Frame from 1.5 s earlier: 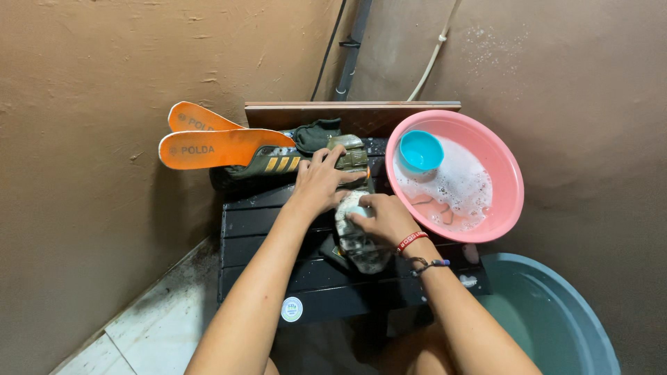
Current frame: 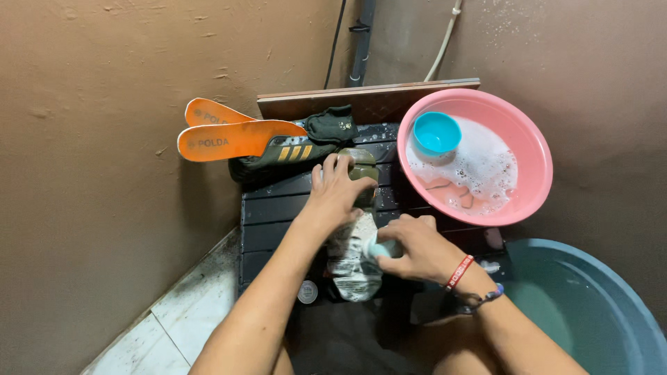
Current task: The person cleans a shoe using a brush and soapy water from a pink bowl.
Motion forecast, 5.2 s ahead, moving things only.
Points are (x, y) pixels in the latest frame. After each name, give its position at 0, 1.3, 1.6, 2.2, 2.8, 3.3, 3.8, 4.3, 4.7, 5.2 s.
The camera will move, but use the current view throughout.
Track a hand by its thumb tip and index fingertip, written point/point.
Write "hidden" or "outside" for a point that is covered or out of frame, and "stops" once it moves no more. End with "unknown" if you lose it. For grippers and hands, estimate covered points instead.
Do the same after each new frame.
light blue scrub brush: (381, 250) (360, 289) (374, 233) (331, 231) (331, 244) (368, 234) (370, 230) (363, 227) (332, 234) (338, 225)
left hand: (361, 214)/(369, 186) (352, 214)/(376, 186) (351, 216)/(374, 186) (352, 202)/(372, 179) (353, 204)/(372, 183) (361, 203)/(373, 177) (356, 206)/(372, 170) stops
right hand: (378, 262)/(380, 252) (361, 313)/(360, 307) (382, 260)/(379, 248) (322, 241)/(336, 235) (326, 251)/(338, 245) (360, 239)/(375, 233) (367, 232)/(373, 220) (357, 235)/(367, 227) (326, 244)/(337, 238) (326, 235)/(337, 228)

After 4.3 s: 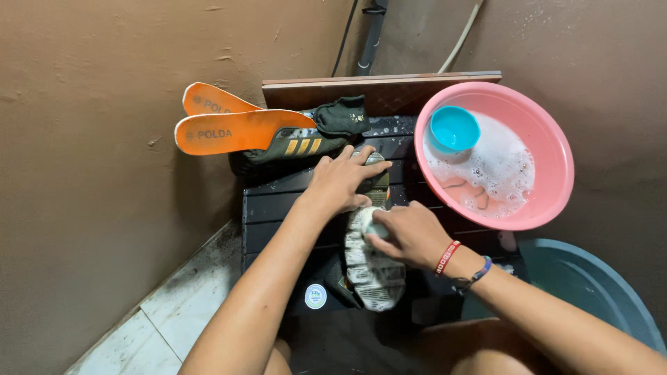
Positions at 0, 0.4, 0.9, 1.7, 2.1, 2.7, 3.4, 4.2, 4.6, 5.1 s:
light blue scrub brush: (376, 228) (345, 237) (351, 227) (385, 218) (336, 234) (363, 224) (369, 217) (361, 220) (362, 216) (343, 218)
left hand: (368, 206)/(387, 167) (369, 205)/(386, 167) (366, 202)/(385, 166) (368, 198)/(386, 165) (368, 198)/(387, 164) (367, 199)/(386, 166) (366, 195)/(383, 165) (365, 198)/(382, 165) (366, 190)/(381, 164) (363, 185)/(379, 165)
right hand: (370, 237)/(380, 228) (338, 248)/(349, 241) (339, 238)/(349, 229) (381, 223)/(393, 217) (332, 246)/(342, 237) (353, 233)/(366, 225) (368, 234)/(382, 218) (376, 236)/(363, 212) (376, 232)/(362, 210) (351, 221)/(338, 216)

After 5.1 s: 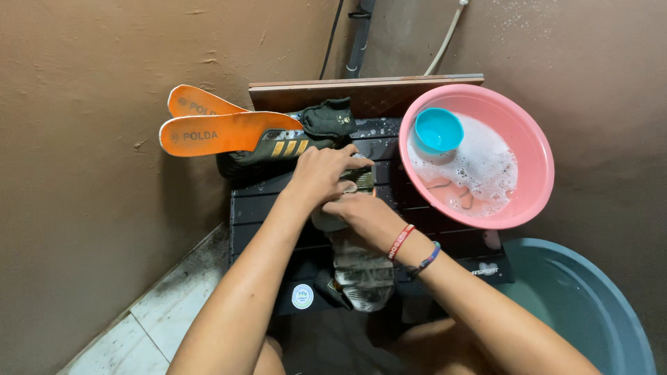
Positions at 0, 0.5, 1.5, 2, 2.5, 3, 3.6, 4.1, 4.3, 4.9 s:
light blue scrub brush: (329, 218) (333, 224) (349, 283) (362, 283) (371, 289) (362, 308) (368, 298) (354, 311) (357, 233) (363, 252)
right hand: (338, 221)/(325, 216) (346, 239)/(327, 220) (359, 294)/(345, 283) (367, 299)/(363, 279) (378, 294)/(377, 286) (380, 325)/(366, 305) (374, 318)/(372, 299) (359, 329)/(357, 307) (361, 250)/(351, 227) (368, 275)/(360, 251)

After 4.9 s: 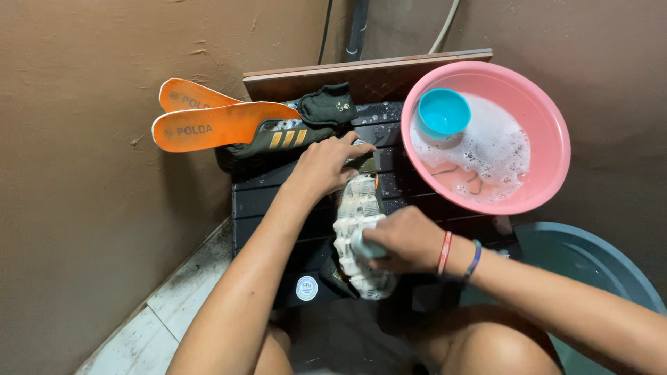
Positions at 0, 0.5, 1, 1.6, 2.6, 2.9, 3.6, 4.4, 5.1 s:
light blue scrub brush: (367, 242) (374, 293) (383, 270) (361, 314) (349, 196) (351, 295) (367, 229) (472, 161) (448, 157)
left hand: (356, 174)/(371, 150) (355, 174)/(372, 150) (352, 172)/(374, 148) (355, 172)/(370, 149) (354, 175)/(370, 152) (353, 173)/(375, 146) (353, 173)/(370, 151) (366, 191)/(375, 163) (363, 195)/(374, 160)
right hand: (373, 264)/(364, 240) (374, 301)/(375, 291) (379, 288)/(388, 266) (374, 339)/(349, 311) (350, 215)/(347, 181) (363, 303)/(357, 288) (363, 246)/(366, 223) (476, 121)/(464, 144) (462, 115)/(420, 147)

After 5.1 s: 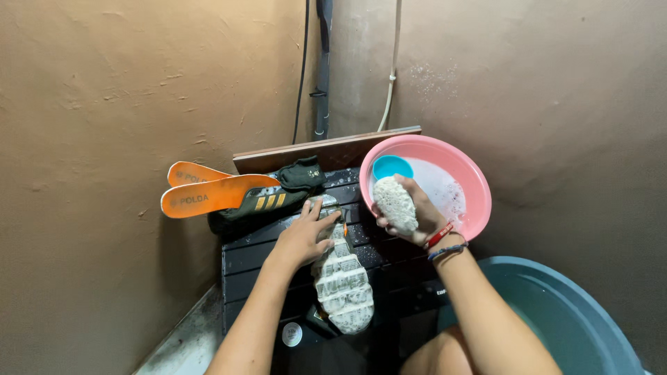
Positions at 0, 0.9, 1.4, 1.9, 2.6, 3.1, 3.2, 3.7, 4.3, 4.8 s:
light blue scrub brush: (395, 205) (395, 209) (345, 315) (350, 278) (350, 313) (354, 302) (355, 307) (353, 315) (340, 322) (346, 291)
left hand: (334, 243)/(340, 213) (330, 242)/(338, 215) (329, 255)/(349, 227) (331, 263)/(349, 239) (328, 295)/(344, 252) (327, 291)/(342, 248) (327, 290)/(342, 248) (326, 290)/(340, 249) (324, 287)/(338, 248) (320, 284)/(336, 250)
right hand: (399, 173)/(374, 199) (382, 187)/(380, 197) (353, 327)/(332, 314) (350, 292)/(334, 272) (353, 329)/(345, 313) (356, 315)/(348, 302) (356, 320)/(348, 306) (356, 333)/(342, 322) (351, 337)/(332, 326) (341, 307)/(333, 285)

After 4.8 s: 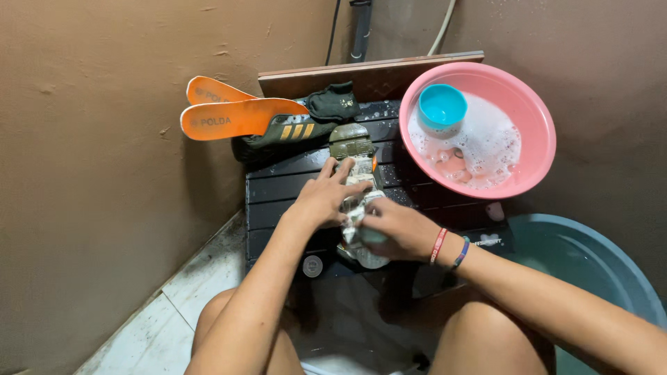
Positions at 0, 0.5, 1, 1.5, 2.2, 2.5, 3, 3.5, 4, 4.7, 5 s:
light blue scrub brush: (371, 231) (369, 261) (380, 218) (362, 232) (355, 226) (358, 207) (355, 257) (380, 212) (373, 213) (368, 181) (371, 190)
left hand: (345, 222)/(365, 189) (345, 223)/(362, 187) (345, 222)/(364, 187) (344, 212)/(365, 188) (339, 202)/(361, 169) (344, 200)/(362, 170) (347, 186)/(363, 165) (351, 182)/(365, 163) (348, 186)/(364, 163) (343, 178)/(365, 167) (336, 166)/(360, 143)
right hand: (365, 247)/(358, 224) (375, 275)/(364, 262) (371, 231)/(372, 212) (363, 252)/(345, 224) (351, 239)/(336, 219) (355, 222)/(344, 197) (366, 278)/(350, 251) (379, 230)/(378, 202) (371, 231)/(370, 204) (363, 193)/(363, 172) (366, 201)/(365, 182)

